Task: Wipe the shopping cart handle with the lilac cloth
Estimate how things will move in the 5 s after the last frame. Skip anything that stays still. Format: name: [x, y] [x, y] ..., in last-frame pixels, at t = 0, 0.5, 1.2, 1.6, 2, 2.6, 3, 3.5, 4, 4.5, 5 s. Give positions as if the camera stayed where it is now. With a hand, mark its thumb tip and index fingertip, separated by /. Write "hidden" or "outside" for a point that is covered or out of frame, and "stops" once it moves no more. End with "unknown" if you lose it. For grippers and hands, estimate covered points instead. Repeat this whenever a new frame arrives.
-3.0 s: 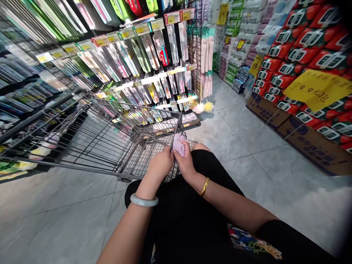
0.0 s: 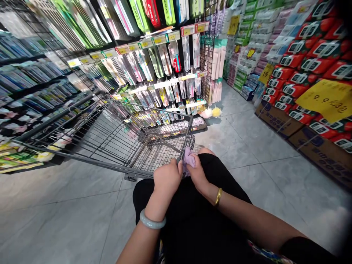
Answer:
grey wire shopping cart: [127, 142] [127, 142] [124, 152] [122, 155] [121, 160] [118, 165] [112, 166] [99, 173] [77, 183] [77, 181] [80, 178]
lilac cloth: [189, 158] [173, 157] [162, 156] [162, 153] [158, 181] [150, 189] [134, 198] [130, 197] [117, 218] [120, 220] [123, 199]
left hand: [181, 162]/[174, 166] [177, 168]/[171, 171] [163, 181]/[158, 186] [154, 189]/[151, 190] [160, 189]/[159, 195] [147, 205]/[145, 212] [128, 211]/[126, 219] [95, 221]/[95, 230] [94, 211]/[106, 213] [101, 203]/[107, 212] [94, 201]/[102, 205]
right hand: [186, 164]/[188, 154] [179, 165]/[172, 162] [164, 157]/[163, 159] [165, 156]/[164, 157] [159, 181]/[160, 180] [151, 190]/[154, 188] [135, 200]/[137, 199] [125, 201]/[126, 201] [126, 235]/[122, 243] [126, 234]/[126, 237] [129, 199]/[121, 204]

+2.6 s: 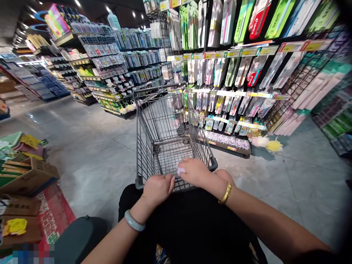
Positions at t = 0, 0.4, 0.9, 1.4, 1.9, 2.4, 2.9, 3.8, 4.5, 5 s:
grey wire shopping cart: [169, 139] [165, 137] [156, 137] [144, 135] [144, 134] [145, 133] [146, 131] [151, 124] [153, 124] [155, 122]
lilac cloth: [181, 170] [168, 168] [166, 165] [149, 172] [149, 176] [158, 163] [163, 133] [163, 141] [168, 135] [171, 134]
left hand: [174, 179]/[169, 183] [160, 173]/[155, 177] [140, 164]/[137, 169] [144, 158]/[146, 164] [148, 156]/[146, 164] [145, 152]/[146, 158] [152, 146]/[153, 150] [161, 135]/[158, 139] [168, 126]/[165, 134] [167, 127]/[166, 132]
right hand: [182, 171]/[183, 172] [169, 169]/[169, 170] [162, 165]/[161, 165] [150, 187]/[145, 190] [149, 187]/[147, 188] [161, 166]/[156, 165] [164, 143]/[160, 137] [163, 145]/[163, 140] [169, 139]/[169, 135] [171, 138]/[171, 133]

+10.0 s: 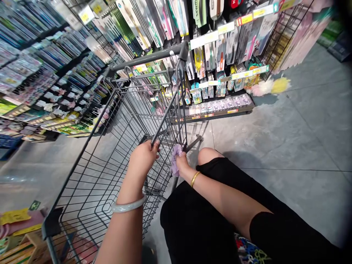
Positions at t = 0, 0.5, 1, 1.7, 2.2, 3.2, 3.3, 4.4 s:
grey wire shopping cart: hidden [129, 149] [126, 154] [122, 165] [122, 168] [113, 176] [114, 176] [112, 179]
lilac cloth: [176, 158] [174, 158] [171, 158] [155, 168] [153, 192] [146, 218] [143, 209] [124, 251]

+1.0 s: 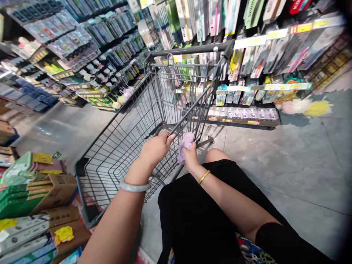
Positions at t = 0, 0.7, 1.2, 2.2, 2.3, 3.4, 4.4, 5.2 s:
grey wire shopping cart: [154, 128] [149, 136] [148, 138] [141, 142] [142, 142] [139, 144] [139, 148] [137, 149]
lilac cloth: [186, 145] [172, 148] [164, 168] [153, 187] [154, 178] [133, 204] [129, 214] [131, 198]
left hand: [174, 136]/[169, 141] [159, 150]/[156, 160] [141, 170]/[141, 177] [143, 170]/[143, 175] [143, 170]/[143, 174] [114, 202]/[116, 206] [116, 204]/[119, 205] [115, 207]/[120, 205]
right hand: [183, 145]/[186, 140] [167, 153]/[172, 144] [161, 166]/[166, 160] [150, 182]/[153, 180] [145, 180]/[148, 178] [129, 204]/[133, 196] [125, 215]/[125, 201] [114, 193]/[114, 187]

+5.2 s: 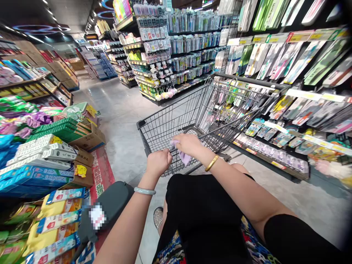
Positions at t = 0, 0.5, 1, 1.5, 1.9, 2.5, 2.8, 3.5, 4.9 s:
grey wire shopping cart: [201, 125] [201, 124] [204, 127] [212, 131] [223, 135] [237, 135] stops
lilac cloth: [182, 152] [189, 154] [186, 152] [196, 149] [201, 148] [224, 151] [236, 150] [235, 157] [241, 156]
left hand: [169, 153]/[167, 155] [169, 153]/[166, 156] [163, 153]/[161, 157] [159, 153]/[156, 157] [163, 151]/[161, 157] [193, 145]/[186, 153] [195, 146]/[190, 152] [198, 147]/[192, 153] [215, 147]/[209, 154]
right hand: [177, 142]/[173, 141] [182, 141]/[181, 141] [179, 155]/[178, 145] [176, 155]/[179, 147] [172, 158]/[177, 150] [199, 158]/[201, 149] [204, 146]/[207, 147] [213, 147]/[214, 149] [221, 147]/[222, 147]

